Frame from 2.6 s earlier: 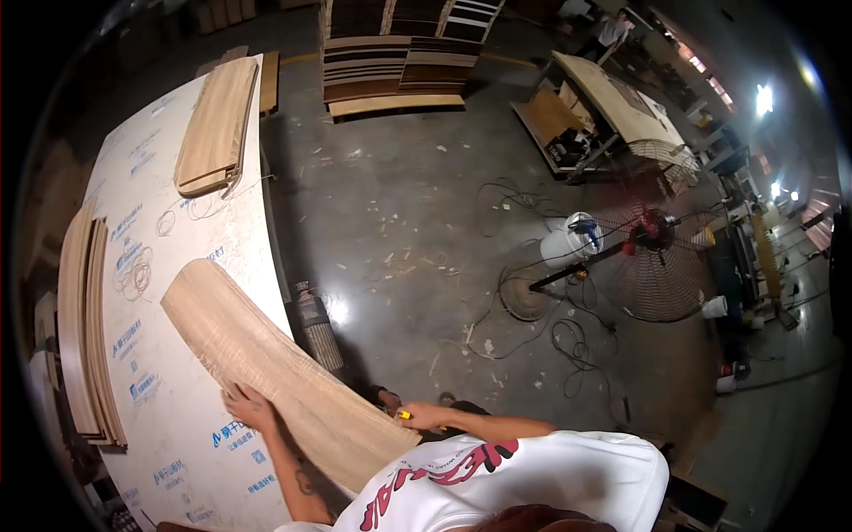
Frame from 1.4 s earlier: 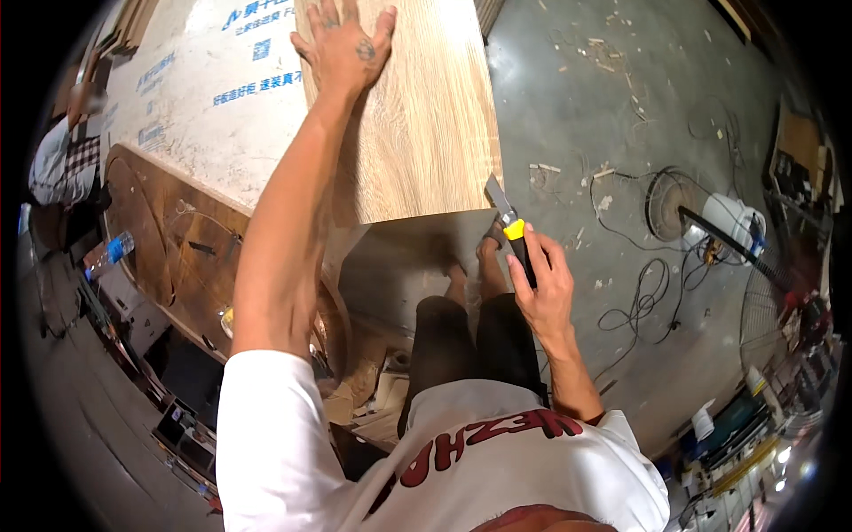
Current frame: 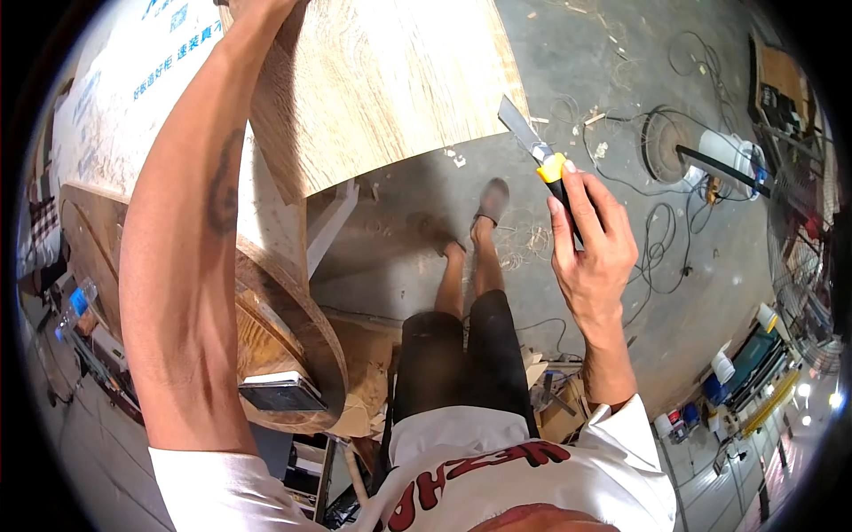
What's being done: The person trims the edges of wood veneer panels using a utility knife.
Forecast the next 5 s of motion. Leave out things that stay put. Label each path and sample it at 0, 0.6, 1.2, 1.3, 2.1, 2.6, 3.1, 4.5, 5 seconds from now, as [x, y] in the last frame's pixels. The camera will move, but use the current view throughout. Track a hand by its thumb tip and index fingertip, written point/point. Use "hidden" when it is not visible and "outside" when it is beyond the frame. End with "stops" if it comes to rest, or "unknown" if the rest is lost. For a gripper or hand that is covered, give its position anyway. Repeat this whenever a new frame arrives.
light oak veneer panel with rounded corner: [386, 47] [384, 47] [379, 26] [378, 26] outside outside outside hidden hidden
yellow and black utility knife: [554, 176] [547, 138] [524, 54] [515, 25] outside hidden hidden hidden hidden
curled edge trim shaving: hidden hidden [508, 14] outside outside hidden hidden hidden hidden
right hand: [553, 203]/[565, 166] [557, 170]/[560, 129] [542, 85]/[536, 42] [534, 56]/[524, 14] outside unknown

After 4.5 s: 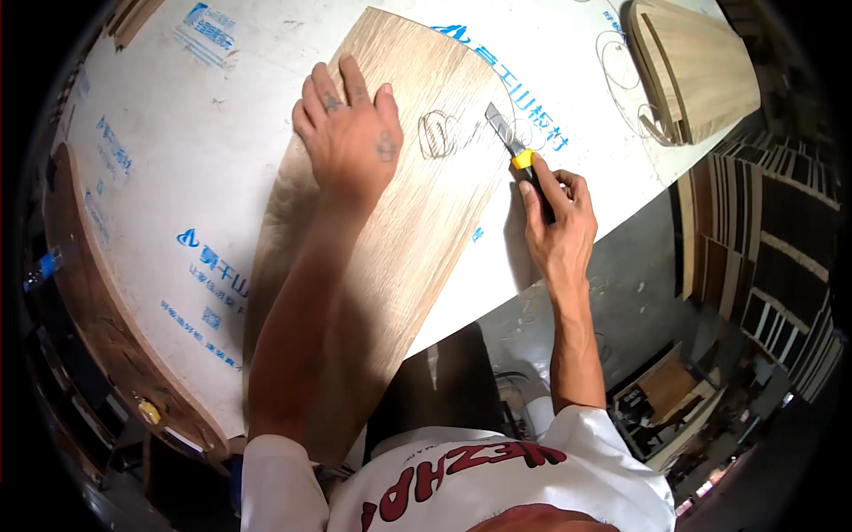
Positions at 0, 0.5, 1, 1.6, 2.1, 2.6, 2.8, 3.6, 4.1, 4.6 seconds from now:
light oak veneer panel with rounded corner: [373, 219] [378, 197] [374, 183] [380, 187] [403, 222] [484, 274] [453, 256] [404, 303] [350, 348] [342, 349]
yellow and black utility knife: [524, 164] [529, 126] [496, 64] outside [571, 295] [524, 355] [555, 320] [605, 274] [505, 336] [337, 435]
curled edge trim shaving: [446, 133] [451, 125] [438, 104] [339, 10] hidden hidden hidden hidden hidden hidden
left hand: [381, 99]/[341, 66] [390, 100]/[349, 67] [393, 109]/[347, 69] [391, 116]/[348, 80] [431, 108]/[415, 68] [499, 205]/[509, 159] [340, 292]/[340, 252] [332, 296]/[328, 255] [352, 300]/[338, 247] [352, 301]/[341, 252]
right hand: [524, 191]/[534, 160] [533, 149]/[537, 117] [513, 82]/[494, 53] outside [545, 293]/[550, 291] [526, 345]/[531, 326] [584, 307]/[573, 294] [607, 262]/[615, 244] [507, 337]/[513, 325] [312, 437]/[307, 433]

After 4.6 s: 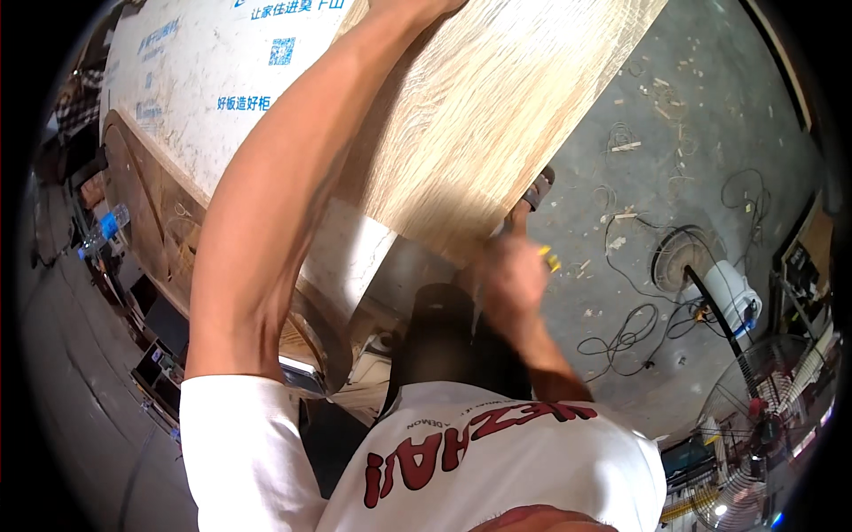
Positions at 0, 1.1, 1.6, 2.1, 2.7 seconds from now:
light oak veneer panel with rounded corner: [499, 66] outside [513, 39] [493, 47] [506, 51]
yellow and black utility knife: [530, 253] hidden [625, 140] [598, 206] [531, 251]

